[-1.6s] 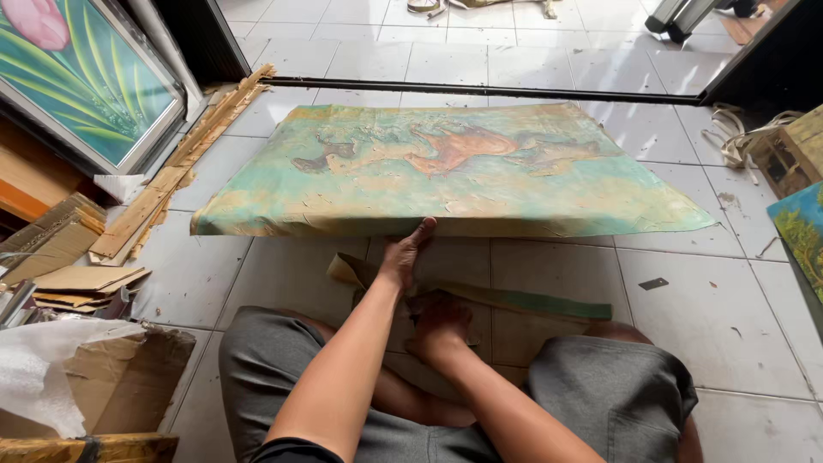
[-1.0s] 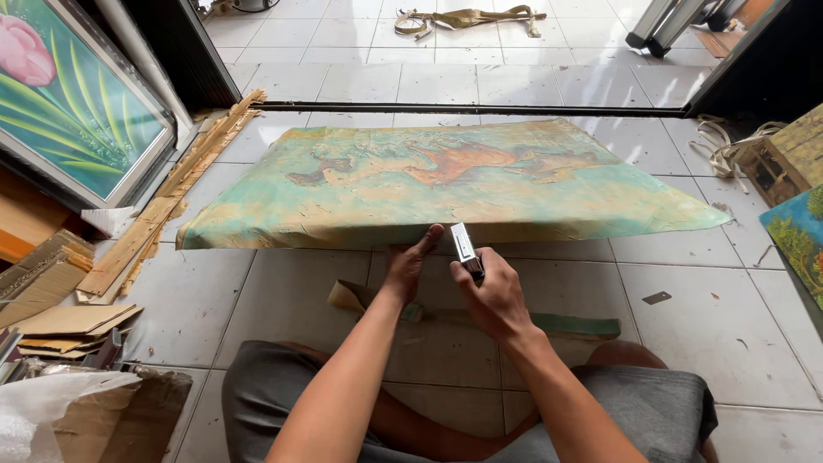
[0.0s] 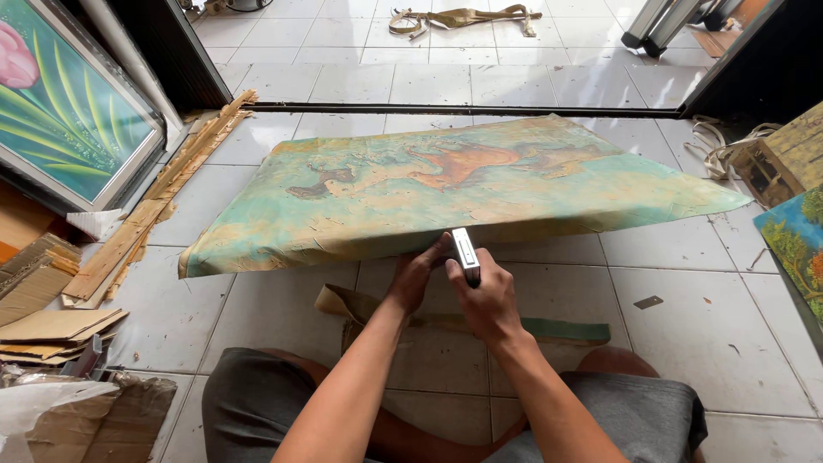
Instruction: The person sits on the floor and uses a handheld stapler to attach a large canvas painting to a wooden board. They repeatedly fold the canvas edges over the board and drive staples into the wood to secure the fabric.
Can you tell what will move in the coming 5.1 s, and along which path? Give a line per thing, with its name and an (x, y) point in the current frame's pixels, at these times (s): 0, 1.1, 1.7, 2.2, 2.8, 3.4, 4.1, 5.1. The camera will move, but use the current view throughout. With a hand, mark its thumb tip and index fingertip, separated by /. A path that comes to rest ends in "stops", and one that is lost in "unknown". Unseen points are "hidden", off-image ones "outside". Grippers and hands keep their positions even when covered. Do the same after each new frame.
horse painting canvas on wooden frame: (435, 172) (410, 192) (384, 202) (405, 192) (433, 160) (424, 164) (410, 169) (407, 171)
metal staple gun: (465, 256) (451, 322) (441, 328) stops
left hand: (455, 233)/(448, 232) (369, 270)/(374, 281) (291, 262)/(327, 261) (330, 268)/(352, 267) (373, 276)/(365, 262) (413, 311)/(414, 301) (419, 304)/(411, 300) (406, 295)/(404, 294)
right hand: (450, 260)/(464, 275) (378, 342)/(385, 325) (537, 261)/(568, 264) (558, 242)/(553, 241) (467, 262)/(473, 271) (448, 265)/(437, 286) (428, 275)/(425, 296) (412, 290)/(404, 310)

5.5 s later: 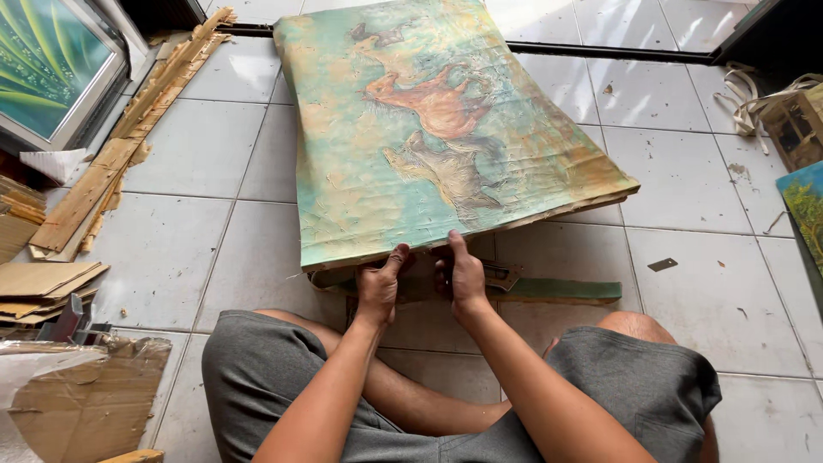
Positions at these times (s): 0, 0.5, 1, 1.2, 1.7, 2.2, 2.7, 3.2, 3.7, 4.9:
metal staple gun: (441, 283) (441, 283) (441, 283) (441, 283) hidden hidden hidden hidden hidden (458, 275)
left hand: (406, 250)/(395, 240) (406, 244)/(398, 236) (421, 234)/(417, 280) (416, 233)/(419, 271) (413, 236)/(416, 258) (405, 236)/(411, 250) (408, 238)/(414, 252) (407, 240)/(416, 254) (407, 260)/(410, 258) (419, 216)/(410, 210)
right hand: (451, 231)/(434, 253) (435, 234)/(426, 250) (435, 242)/(423, 258) (436, 241)/(421, 261) (435, 233)/(425, 254) (430, 232)/(415, 254) (430, 234)/(415, 254) (424, 235)/(411, 257) (433, 230)/(428, 254) (462, 307)/(484, 272)

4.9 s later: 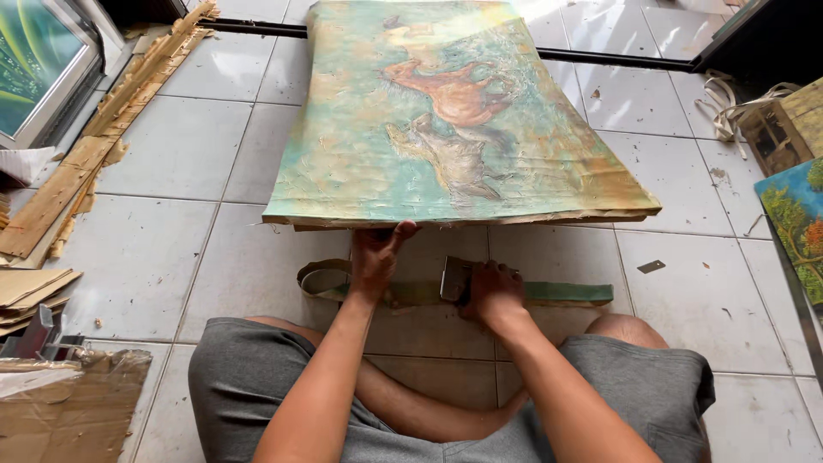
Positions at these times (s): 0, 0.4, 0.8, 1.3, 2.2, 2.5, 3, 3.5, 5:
metal staple gun: (457, 282) (437, 263) (434, 254) (428, 271) (434, 297) (434, 297) (439, 283) (443, 259) (446, 278)
left hand: (417, 221)/(408, 215) (411, 220)/(403, 214) (414, 222)/(403, 214) (414, 223)/(405, 212) (437, 235)/(429, 227) (436, 250)/(422, 249) (430, 228)/(415, 224) (432, 227)/(418, 226) (415, 227)/(411, 229)
right hand: (458, 313)/(479, 277) (436, 292)/(439, 269) (418, 271)/(437, 263) (408, 284)/(433, 275) (439, 227)/(436, 236) (441, 229)/(440, 256) (424, 311)/(444, 293) (433, 275)/(447, 269) (460, 228)/(444, 241)

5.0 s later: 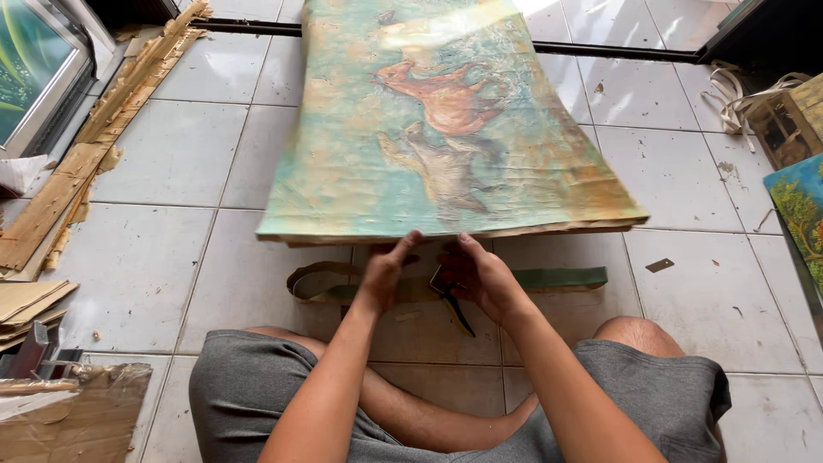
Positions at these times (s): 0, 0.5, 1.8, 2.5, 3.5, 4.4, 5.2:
horse painting canvas on wooden frame: (435, 103) (435, 104) (406, 109) (410, 116) (405, 115) (429, 106) (468, 71)
metal staple gun: (449, 288) (449, 288) (449, 288) (449, 288) (449, 288) (449, 288) (497, 260)
left hand: (416, 232)/(411, 233) (351, 226)/(353, 227) (433, 249)/(430, 238) (434, 248)/(439, 262) (432, 257)/(437, 259) (448, 229)/(446, 236) (514, 184)/(508, 190)
right hand: (462, 234)/(446, 246) (510, 224)/(493, 241) (459, 235)/(449, 267) (456, 242)/(439, 259) (451, 237)/(442, 268) (463, 232)/(443, 261) (489, 269)/(485, 283)

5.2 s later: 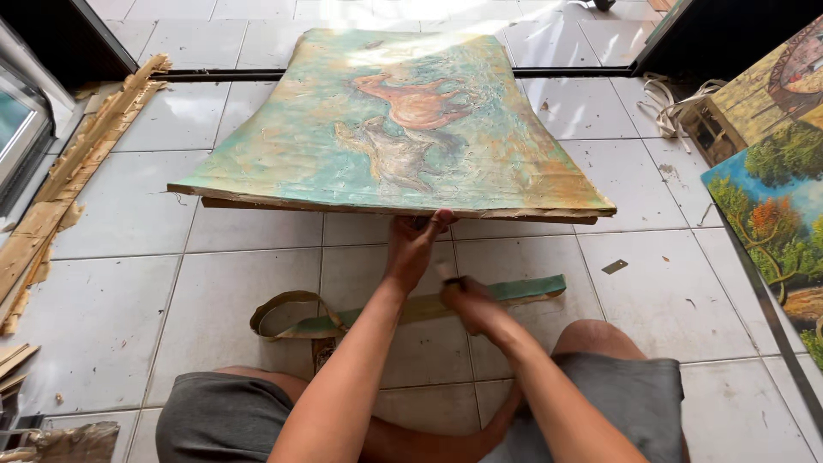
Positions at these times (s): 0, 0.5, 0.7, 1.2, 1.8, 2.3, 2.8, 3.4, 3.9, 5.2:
horse painting canvas on wooden frame: (399, 111) (411, 108) (412, 107) (376, 118) (358, 151) (354, 152) (353, 152) (351, 150) (366, 144) (370, 150)
metal staple gun: (450, 280) (484, 242) (485, 242) (437, 293) (426, 332) stops
left hand: (453, 208)/(451, 214) (472, 206)/(467, 216) (474, 205)/(469, 216) (387, 225)/(383, 220) (399, 266)/(396, 283) (406, 266)/(403, 288) (419, 279)/(422, 291) (432, 286)/(438, 292) (437, 276)/(433, 278) (436, 277)/(439, 283)
right hand: (443, 289)/(444, 303) (470, 257)/(481, 254) (473, 253)/(480, 258) (423, 311)/(448, 303) (446, 267)/(434, 288) (441, 274)/(425, 292) (441, 276)/(416, 304) (435, 268)/(422, 296) (446, 269)/(426, 294) (443, 272)/(431, 288)

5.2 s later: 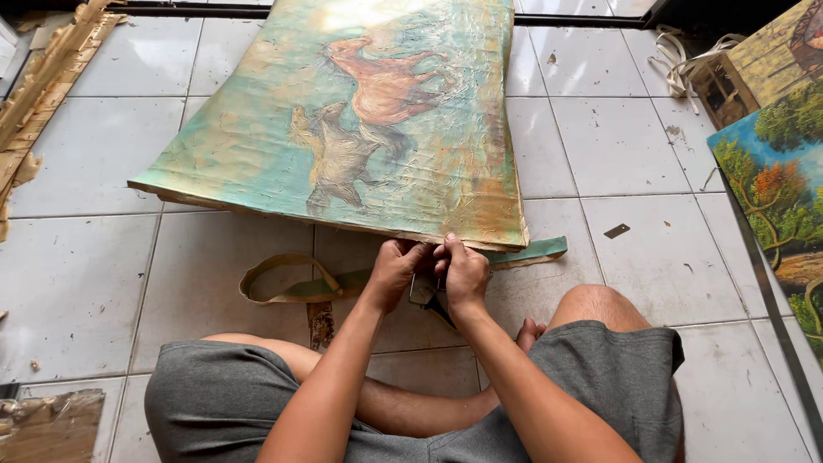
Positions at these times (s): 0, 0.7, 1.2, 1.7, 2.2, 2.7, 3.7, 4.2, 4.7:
horse painting canvas on wooden frame: (370, 98) (377, 87) (401, 61) (408, 49) (417, 43) (415, 44) (392, 91) (391, 86) (384, 84)
metal staple gun: (428, 296) (428, 296) (442, 291) (495, 224) (496, 213) (497, 214) (450, 278) stops
left hand: (442, 241)/(444, 247) (450, 217)/(453, 237) (482, 182)/(483, 188) (480, 175)/(481, 179) (498, 167)/(494, 178) (495, 170)/(493, 176) (389, 221)/(398, 241) (434, 216)/(434, 230) (437, 221)/(429, 221)
right hand: (448, 236)/(435, 253) (460, 228)/(439, 241) (430, 310)/(454, 291) (483, 251)/(488, 234) (484, 226)/(495, 222) (488, 222)/(504, 221) (471, 220)/(464, 241) (448, 218)/(446, 240) (452, 302)/(467, 263)

